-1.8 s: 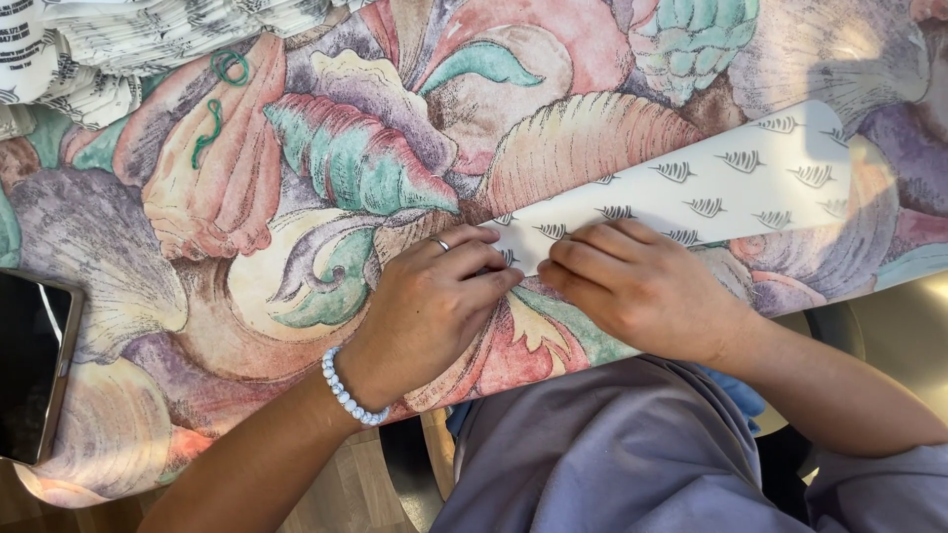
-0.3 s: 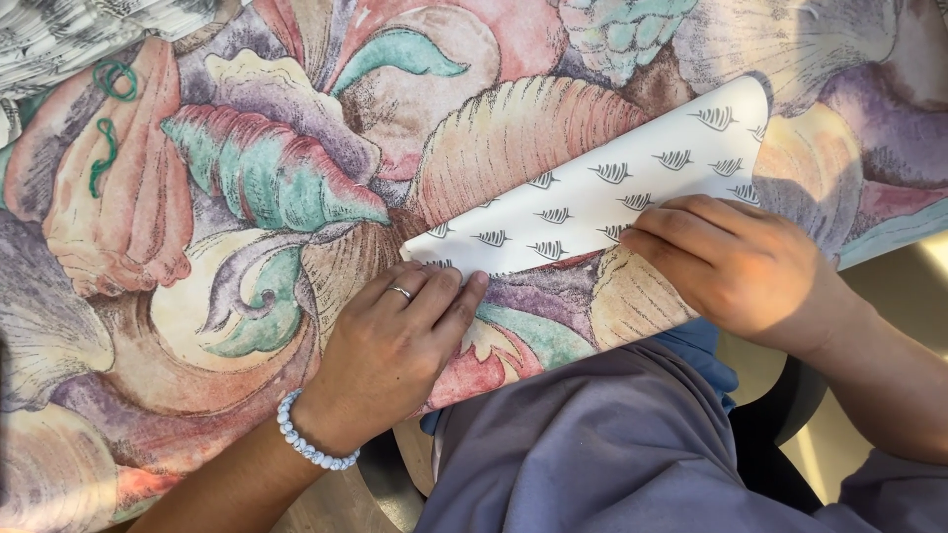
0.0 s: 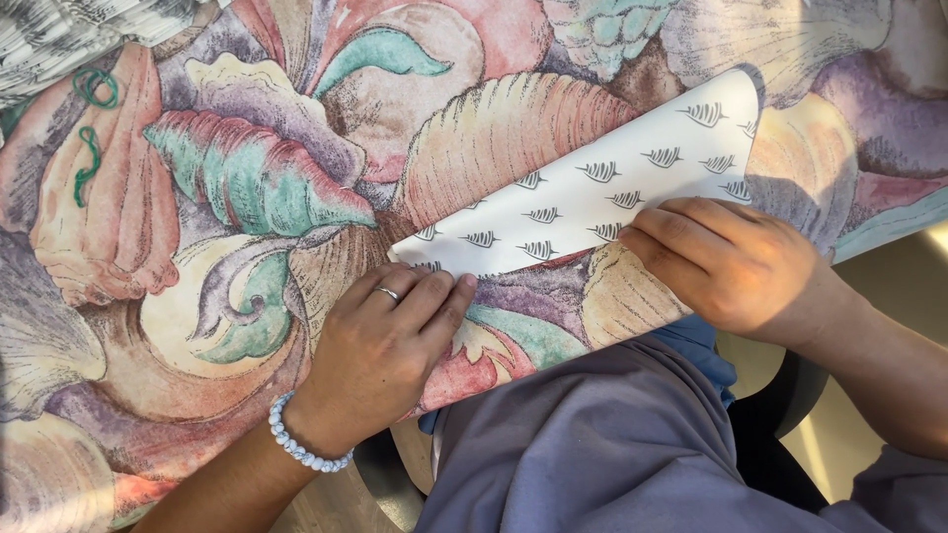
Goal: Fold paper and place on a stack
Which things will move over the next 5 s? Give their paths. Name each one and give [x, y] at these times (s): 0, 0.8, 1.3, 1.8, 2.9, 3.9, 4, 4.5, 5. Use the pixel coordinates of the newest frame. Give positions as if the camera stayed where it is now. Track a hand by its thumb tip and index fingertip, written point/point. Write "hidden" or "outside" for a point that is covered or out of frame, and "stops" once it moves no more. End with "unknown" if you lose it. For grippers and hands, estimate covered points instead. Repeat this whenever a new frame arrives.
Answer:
folded leaf-print paper wrapper: [595, 190] [593, 194] [595, 192] [588, 194] [576, 189] [551, 195] [547, 191] [553, 189] [553, 200]
left hand: [450, 317]/[468, 279] [455, 313]/[473, 276] [431, 304]/[468, 273] [436, 312]/[467, 273] [433, 305]/[468, 263] [423, 300]/[481, 256] [416, 296]/[480, 253] [418, 313]/[467, 258] [420, 298]/[477, 264]
right hand: [649, 240]/[631, 234] [602, 258]/[581, 244] [651, 243]/[621, 228] [673, 237]/[641, 223] [527, 237]/[477, 204] [632, 224]/[602, 217] [644, 217]/[622, 210] [672, 215]/[639, 211] [561, 233]/[538, 153]

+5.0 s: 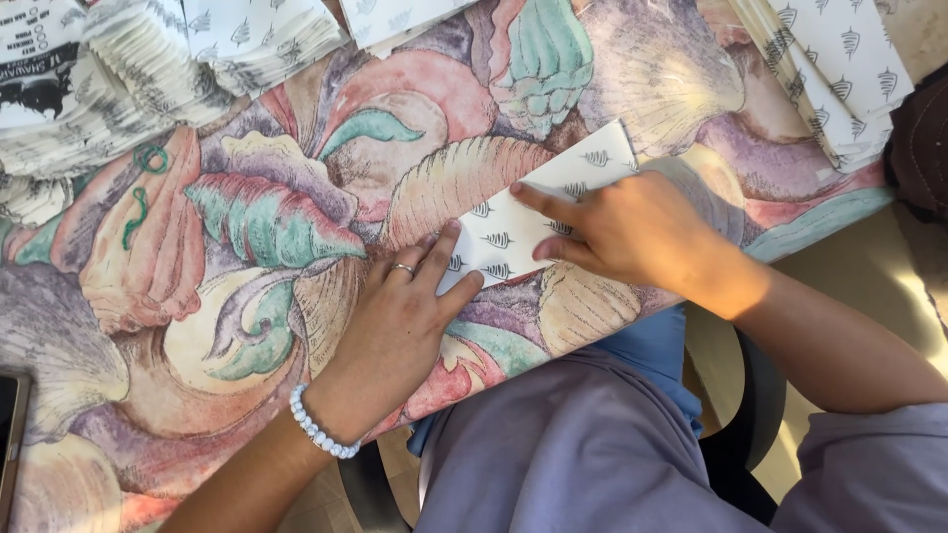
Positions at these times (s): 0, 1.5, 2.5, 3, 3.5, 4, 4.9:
folded leaf-print paper wrapper: [530, 215] [691, 185] [766, 20] outside stops
logo-printed wrapper paper: [403, 15] [403, 15] [403, 15] [403, 15] outside outside outside
left hand: [424, 311]/[472, 278] [372, 319]/[373, 310] [663, 124]/[660, 106] [426, 37]/[430, 15] [433, 13]/outside [401, 45]/[396, 59] outside
right hand: [542, 249]/[518, 186] [790, 152]/[747, 172] [787, 27]/outside outside outside [438, 52]/outside [420, 22]/outside

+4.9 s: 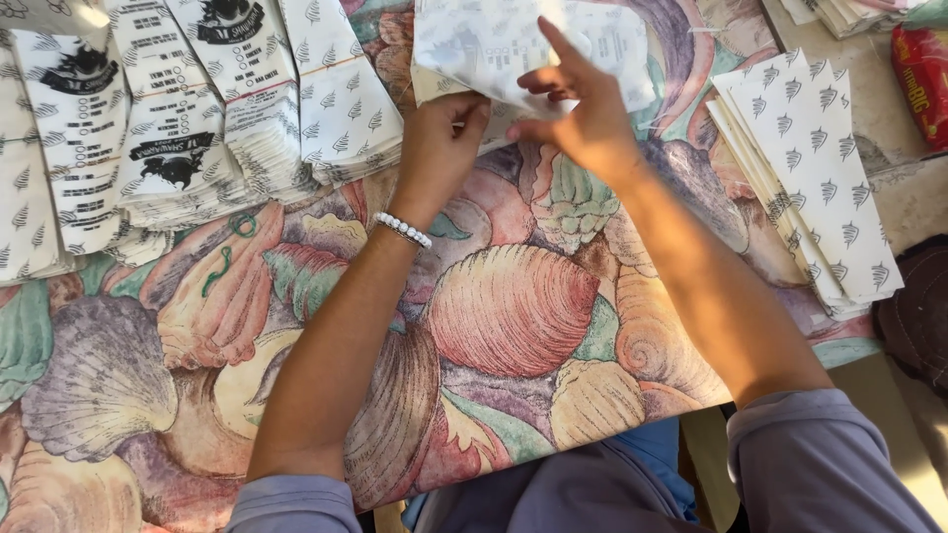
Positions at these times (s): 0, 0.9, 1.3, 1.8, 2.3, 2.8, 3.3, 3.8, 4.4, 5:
logo-printed wrapper paper: [521, 56] [464, 149] [423, 177] [435, 166] [434, 162] [452, 175] [451, 173] [446, 165] [412, 188] [541, 391]
small white round container: hidden [542, 45] [568, 20] stops
left hand: [490, 106]/[499, 110] [419, 141]/[426, 131] [340, 163]/[327, 123] [354, 188]/[333, 155] [336, 181]/[330, 161] [326, 199]/[328, 174] [336, 193]/[336, 189] [336, 197]/[330, 172] [337, 208]/[336, 187] [441, 278]/[392, 191]
right hand: [503, 130]/[545, 20] [530, 51]/[534, 31] [541, 118]/[552, 13] [553, 151]/[581, 60] [549, 156]/[576, 77] [536, 156]/[561, 94] [547, 160]/[566, 86] [561, 166]/[584, 84] [457, 98]/[458, 97] [509, 267]/[507, 277]

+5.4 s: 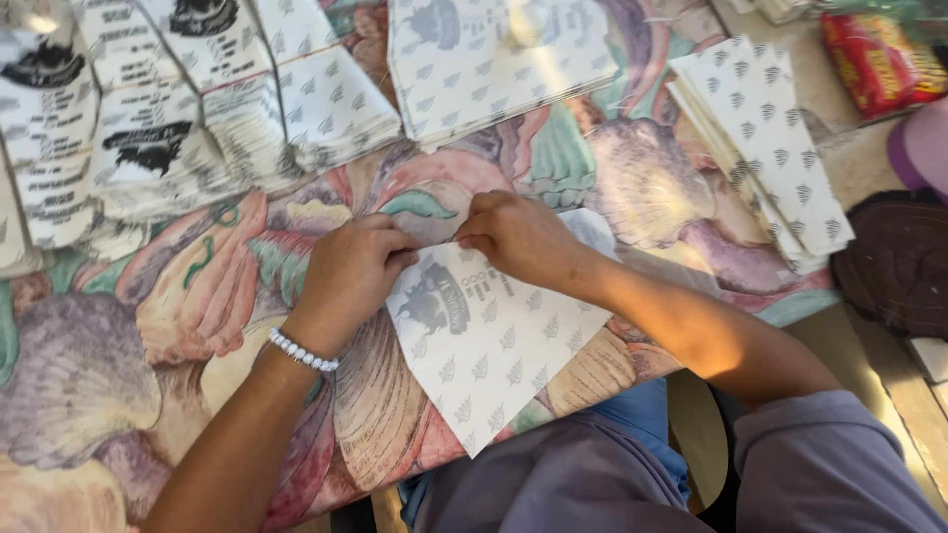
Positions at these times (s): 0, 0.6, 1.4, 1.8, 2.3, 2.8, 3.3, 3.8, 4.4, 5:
logo-printed wrapper paper: [501, 323] [494, 318] [498, 323] [506, 324] [517, 321] [521, 322] [518, 322] [513, 326] [514, 326] [493, 334]
left hand: [415, 252]/[419, 249] [390, 265]/[399, 263] [402, 277]/[403, 277] [406, 280]/[418, 274] [411, 303]/[427, 259] [422, 301]/[446, 253] [435, 315]/[451, 266] [433, 314]/[452, 265] [432, 309]/[441, 257] [430, 299]/[444, 259]
right hand: [462, 244]/[465, 241] [490, 237]/[479, 248] [484, 261]/[445, 261] [480, 258]/[449, 265] [549, 226]/[529, 239] [564, 255]/[514, 244] [563, 256]/[536, 250] [576, 253]/[578, 255] [615, 240]/[596, 231] [511, 266]/[512, 254]

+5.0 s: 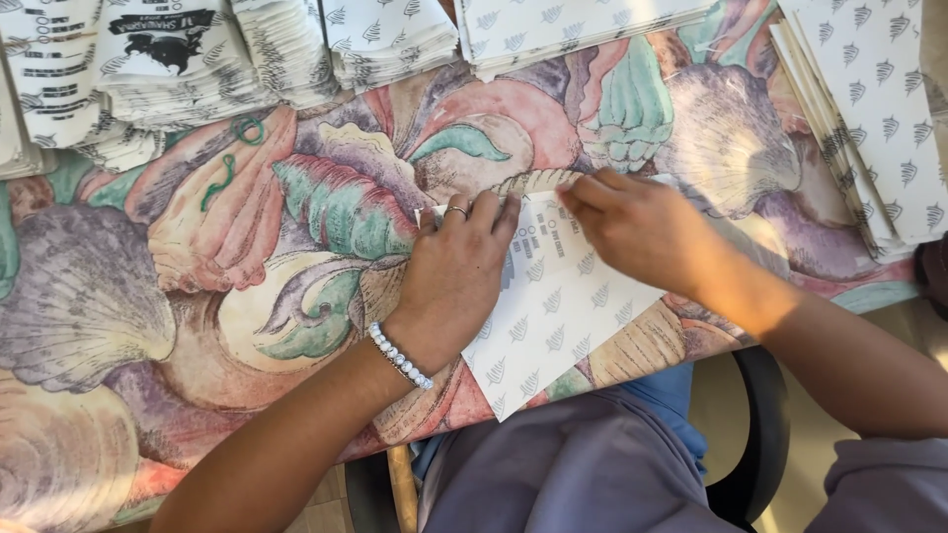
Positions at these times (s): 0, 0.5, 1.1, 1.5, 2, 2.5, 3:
logo-printed wrapper paper: [555, 289] [561, 274] [557, 279] [566, 281] [570, 272] [597, 260] [677, 71]
left hand: [492, 244]/[513, 200] [499, 240]/[519, 195] [487, 238]/[499, 196] [524, 244]/[505, 204] [518, 209]/[501, 187] [591, 200]/[582, 179] [608, 121]/[594, 123]
right hand: [582, 216]/[583, 204] [617, 205]/[602, 187] [646, 201]/[630, 199] [621, 216]/[604, 209] [673, 210]/[663, 204] [746, 174]/[787, 136] [716, 139]/[722, 135]

